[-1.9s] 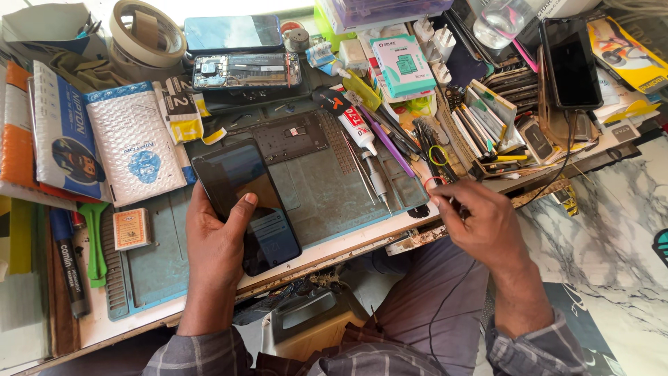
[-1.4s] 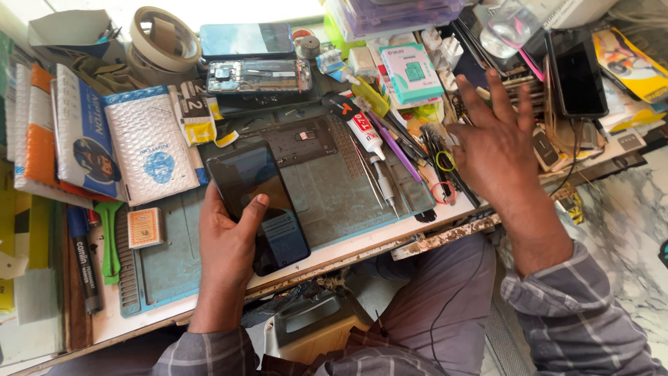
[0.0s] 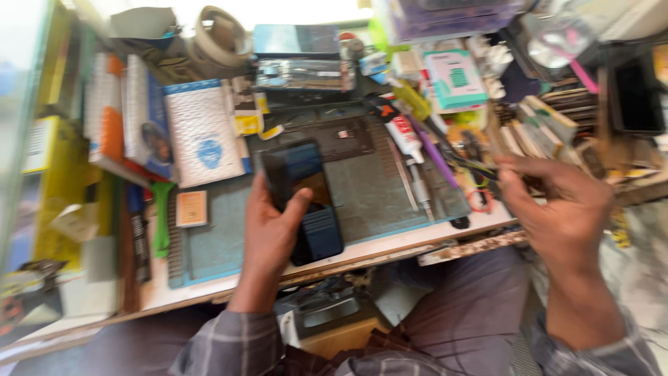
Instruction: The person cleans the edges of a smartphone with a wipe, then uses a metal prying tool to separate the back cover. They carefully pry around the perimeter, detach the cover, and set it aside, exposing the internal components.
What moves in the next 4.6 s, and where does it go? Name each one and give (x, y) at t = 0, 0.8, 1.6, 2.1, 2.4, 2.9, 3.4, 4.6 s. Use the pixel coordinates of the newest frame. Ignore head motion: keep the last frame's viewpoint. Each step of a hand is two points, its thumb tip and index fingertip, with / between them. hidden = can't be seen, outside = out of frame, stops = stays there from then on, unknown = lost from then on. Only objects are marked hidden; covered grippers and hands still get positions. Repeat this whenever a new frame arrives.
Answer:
black smartphone: (303, 203) (342, 253) (371, 211) (372, 214) (370, 213) (358, 224) (348, 236) (344, 200)
white wipe: hidden hidden (431, 273) (426, 279) (424, 281) (407, 294) hidden hidden
left hand: (308, 189)/(292, 159) (349, 238)/(335, 187) (374, 248)/(377, 232) (365, 237)/(369, 225) (366, 236)/(369, 227) (362, 249)/(346, 189) (363, 254)/(336, 179) (335, 239)/(355, 161)
right hand: (505, 171)/(508, 165) (437, 230)/(424, 208) (417, 222)/(411, 221) (410, 233)/(400, 218) (408, 230)/(395, 215) (401, 236)/(381, 227) (386, 249)/(361, 246) (493, 188)/(487, 159)

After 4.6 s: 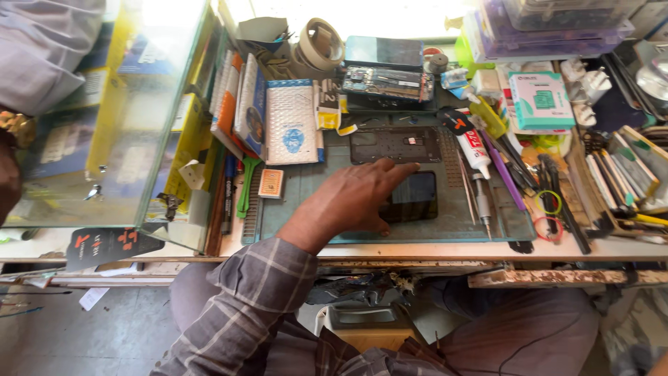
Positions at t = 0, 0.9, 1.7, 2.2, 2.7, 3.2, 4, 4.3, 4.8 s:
black smartphone: (397, 198) (401, 215) (393, 219) (392, 220) (394, 218) (396, 219) (392, 215) (390, 221) (391, 224)
black pry card with yellow lettering: hidden (570, 220) (525, 230) (499, 236) hidden hidden (489, 208) (464, 214) hidden
left hand: (382, 233)/(414, 164) (399, 242)/(417, 180) (392, 247)/(394, 185) (381, 229)/(390, 197) (389, 224)/(389, 194) (384, 223)/(386, 180) (379, 221)/(370, 173) (379, 230)/(377, 198) (381, 233)/(379, 221)
right hand: (550, 213)/(549, 184) (549, 221)/(581, 193) (539, 251)/(547, 242) (487, 233)/(501, 220) (616, 236)/(626, 226) (654, 208)/(656, 195) (466, 209)/(466, 197) (451, 219)/(452, 207) (448, 222)/(447, 212)

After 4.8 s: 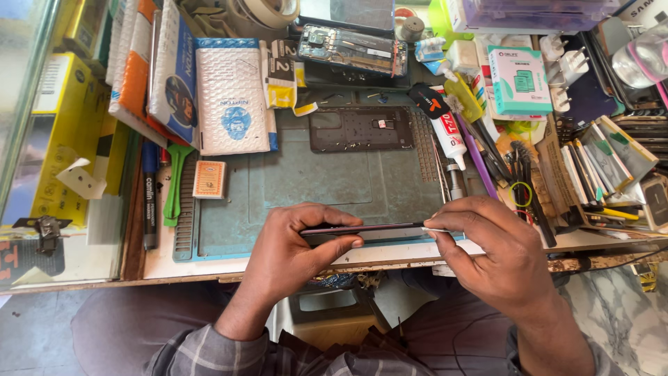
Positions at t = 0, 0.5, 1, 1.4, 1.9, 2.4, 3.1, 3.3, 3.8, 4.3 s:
white wipe: (432, 230) (428, 230) (420, 236) (416, 234) hidden hidden (457, 232) (454, 227) (441, 232) (434, 238)
black pry card with yellow lettering: hidden hidden hidden hidden (463, 227) (495, 202) hidden hidden hidden hidden
right hand: (435, 231)/(436, 221) (431, 234)/(431, 222) (423, 240)/(419, 227) (420, 241)/(418, 227) (456, 226)/(454, 214) (490, 208)/(486, 197) (449, 234)/(446, 216) (447, 231)/(442, 215) (447, 236)/(439, 217) (450, 236)/(437, 219)

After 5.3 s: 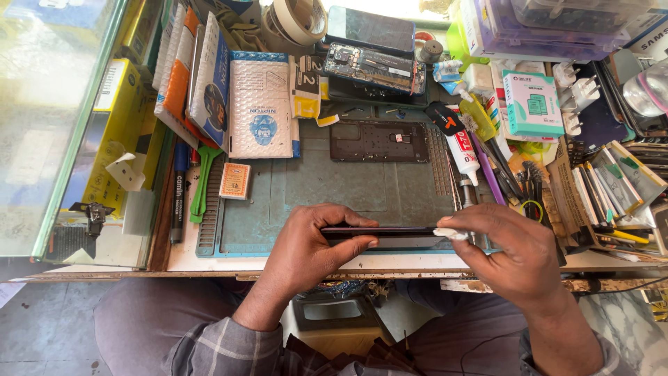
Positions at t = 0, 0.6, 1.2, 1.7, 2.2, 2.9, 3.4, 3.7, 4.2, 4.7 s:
white wipe: (450, 233) (451, 233) (451, 238) (434, 244) (408, 249) (435, 228) (416, 258) (411, 260) (417, 259) hidden
right hand: (452, 237)/(450, 218) (453, 238)/(452, 219) (456, 243)/(453, 223) (449, 237)/(440, 223) (432, 242)/(416, 227) (444, 235)/(437, 218) (426, 251)/(425, 233) (419, 250)/(418, 235) (425, 253)/(429, 232) (524, 194)/(535, 180)

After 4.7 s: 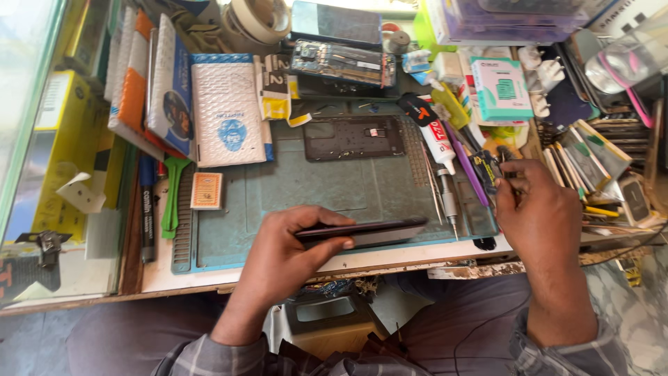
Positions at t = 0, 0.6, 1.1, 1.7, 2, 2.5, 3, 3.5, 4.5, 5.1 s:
black smartphone: (361, 233) (349, 228) (346, 226) (346, 226) (348, 226) (346, 231) (338, 224) (340, 238) (338, 234) (337, 234)
long metal prying tool: hidden hidden hidden (486, 186) (482, 188) (544, 154) (556, 245) (544, 261) (480, 261) (486, 250)
black pry card with yellow lettering: (484, 170) (463, 182) (463, 182) (463, 182) (463, 182) (463, 182) (463, 182) (463, 182) hidden hidden
left hand: (349, 245)/(348, 225) (339, 239)/(338, 223) (335, 238)/(336, 221) (336, 239)/(335, 222) (340, 236)/(340, 219) (329, 243)/(321, 223) (316, 232)/(312, 224) (324, 246)/(321, 233) (321, 241)/(312, 233) (321, 242)/(312, 234)
right hand: (500, 179)/(509, 165) (551, 173)/(548, 162) (542, 224)/(548, 212) (501, 206)/(506, 193) (492, 202)/(500, 200) (541, 199)/(550, 197) (596, 208)/(575, 185) (494, 215)/(465, 206) (411, 250)/(403, 238) (410, 252)/(401, 239)

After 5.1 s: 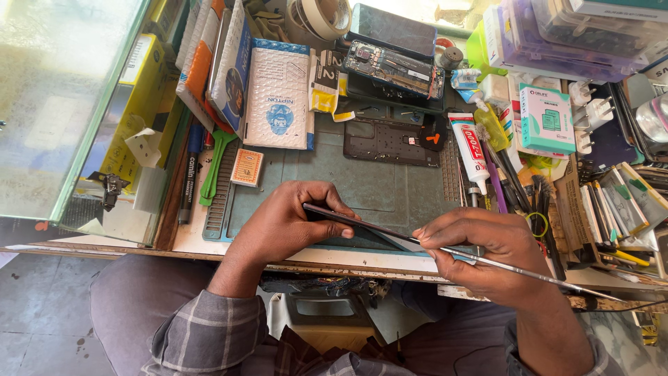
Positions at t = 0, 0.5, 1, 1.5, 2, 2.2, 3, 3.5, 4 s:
long metal prying tool: (516, 269) (515, 269) (507, 282) (497, 305) (502, 290) (516, 265) (524, 256) (528, 261) (529, 262)
right hand: (436, 259)/(429, 244) (435, 258)/(430, 245) (428, 257)/(426, 246) (423, 266)/(417, 247) (425, 258)/(422, 244) (433, 250)/(431, 237) (440, 251)/(438, 241) (444, 254)/(449, 246) (442, 256)/(448, 248)

